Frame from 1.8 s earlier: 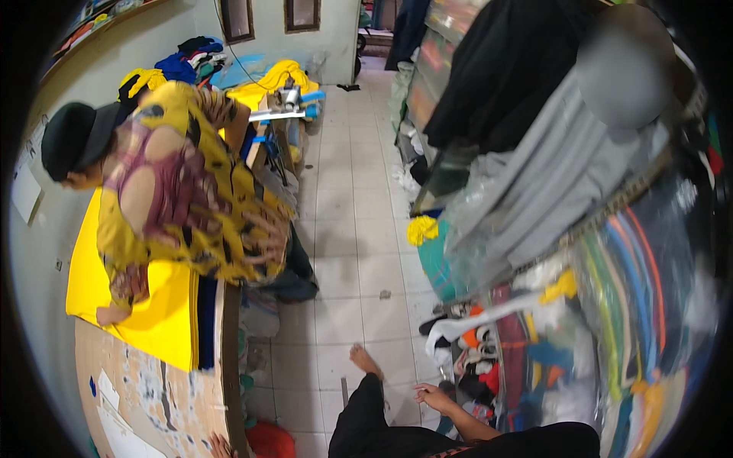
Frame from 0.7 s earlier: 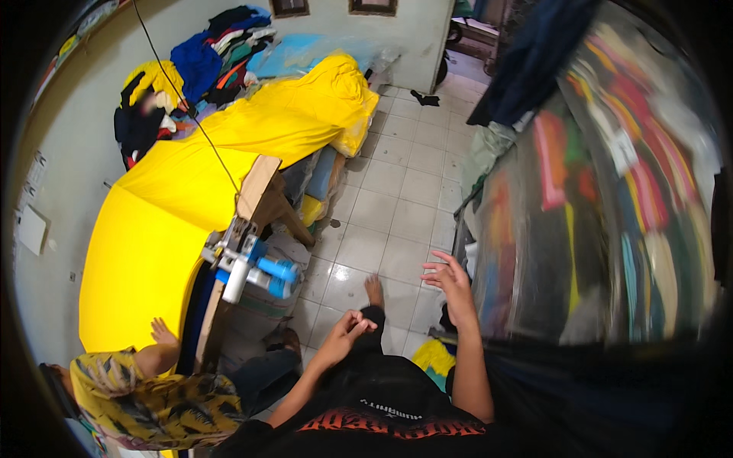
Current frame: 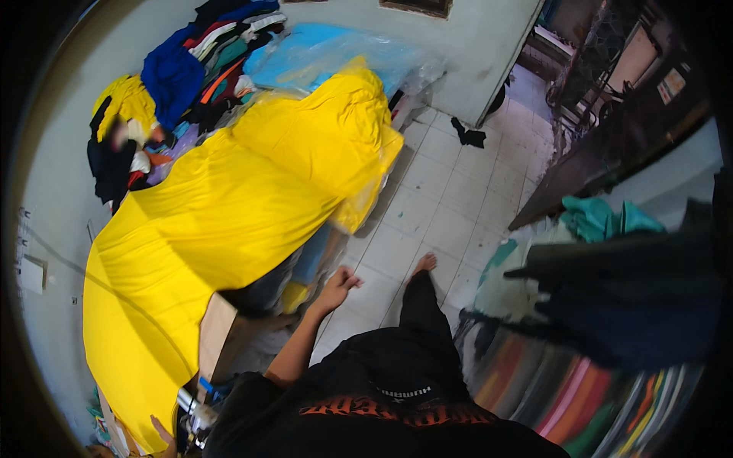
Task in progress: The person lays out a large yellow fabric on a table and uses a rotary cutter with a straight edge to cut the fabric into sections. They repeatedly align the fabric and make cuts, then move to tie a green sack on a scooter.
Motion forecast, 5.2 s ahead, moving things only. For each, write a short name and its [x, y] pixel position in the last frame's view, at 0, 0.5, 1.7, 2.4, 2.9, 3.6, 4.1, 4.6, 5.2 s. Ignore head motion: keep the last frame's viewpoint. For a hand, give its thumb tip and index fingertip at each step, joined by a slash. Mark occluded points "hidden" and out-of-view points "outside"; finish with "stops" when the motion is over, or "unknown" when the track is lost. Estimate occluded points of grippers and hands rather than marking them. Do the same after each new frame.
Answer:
clear plastic bag: [378, 66] [378, 66] [368, 79] [399, 93] [403, 118] [403, 118] hidden hidden hidden
left hand: [356, 277]/[354, 277] [356, 239]/[356, 239] [339, 129]/[325, 132] [390, 130]/[386, 130] [434, 143]/[428, 145] [542, 91]/[539, 94] [536, 63]/[536, 66] [515, 66]/[514, 70] [498, 22]/[497, 24]
right hand: [455, 374]/[451, 377] [474, 133]/[468, 134] [465, 115]/[463, 119] [537, 196]/[535, 203] [556, 164]/[553, 164] [572, 133]/[569, 135] [563, 132]/[561, 134] [561, 69]/[558, 70] [538, 28]/[535, 28]

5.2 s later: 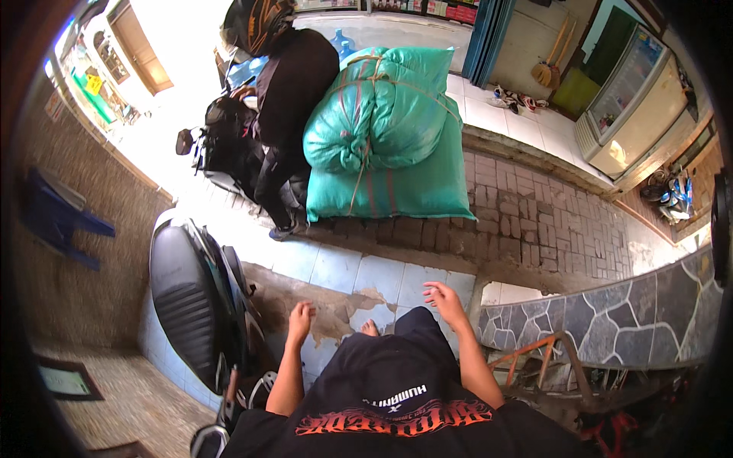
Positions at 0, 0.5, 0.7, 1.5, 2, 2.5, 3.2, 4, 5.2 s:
tan tying string: [376, 80] [376, 80] [378, 106] [388, 111] [387, 113] [385, 110] [380, 110] [382, 111] [389, 110]
left hand: [308, 307]/[312, 305] [349, 142]/[352, 136] [363, 106]/[368, 102] [372, 90]/[373, 82] [369, 89]/[370, 81] [374, 87]/[371, 81] [368, 80]/[368, 86] [373, 91]/[373, 85] [375, 91]/[372, 86]
right hand: [434, 289]/[426, 285] [420, 101]/[418, 96] [388, 86]/[389, 80] [393, 74]/[395, 75] [382, 81]/[383, 79] [384, 76]/[384, 74] [386, 80]/[382, 80] [385, 84]/[386, 83] [387, 86]/[390, 83]

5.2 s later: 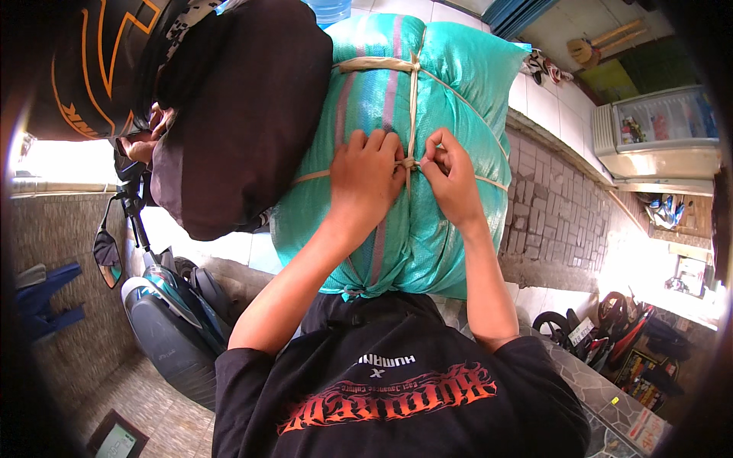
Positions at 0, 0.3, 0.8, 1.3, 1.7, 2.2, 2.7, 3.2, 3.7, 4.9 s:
tan tying string: [409, 163] [406, 161] [409, 160] [409, 165] [410, 164] [394, 161] [394, 161] hidden hidden hidden
left hand: [399, 167]/[394, 156] [391, 163]/[391, 155] [392, 165]/[392, 161] [389, 161]/[389, 164] [388, 162]/[390, 162] [397, 69]/[390, 59] [375, 55]/[366, 41] [444, 397]/[443, 395] [432, 387]/[433, 381] outside
right hand: [426, 162]/[431, 155] [415, 169]/[419, 158] [416, 166]/[419, 156] [421, 166]/[420, 163] [413, 181]/[417, 159] [477, 291]/[479, 274] [363, 375]/[361, 374] [385, 412]/[387, 409] [379, 452]/[381, 449] outside

